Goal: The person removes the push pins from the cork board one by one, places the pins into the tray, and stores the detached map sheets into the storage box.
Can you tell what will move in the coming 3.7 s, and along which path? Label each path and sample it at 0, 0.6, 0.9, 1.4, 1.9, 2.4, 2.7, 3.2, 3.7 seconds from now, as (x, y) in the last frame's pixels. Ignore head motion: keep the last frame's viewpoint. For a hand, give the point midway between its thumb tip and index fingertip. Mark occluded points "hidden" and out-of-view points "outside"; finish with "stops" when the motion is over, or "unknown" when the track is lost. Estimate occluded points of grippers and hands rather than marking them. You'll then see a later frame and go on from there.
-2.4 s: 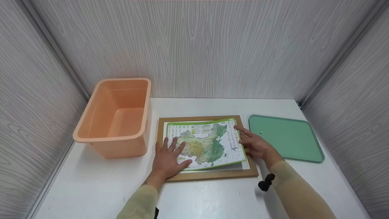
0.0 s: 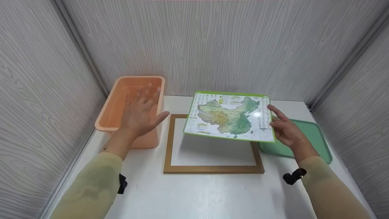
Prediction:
left hand: (161, 98) (146, 111) (154, 124) (161, 137) (170, 131) unknown

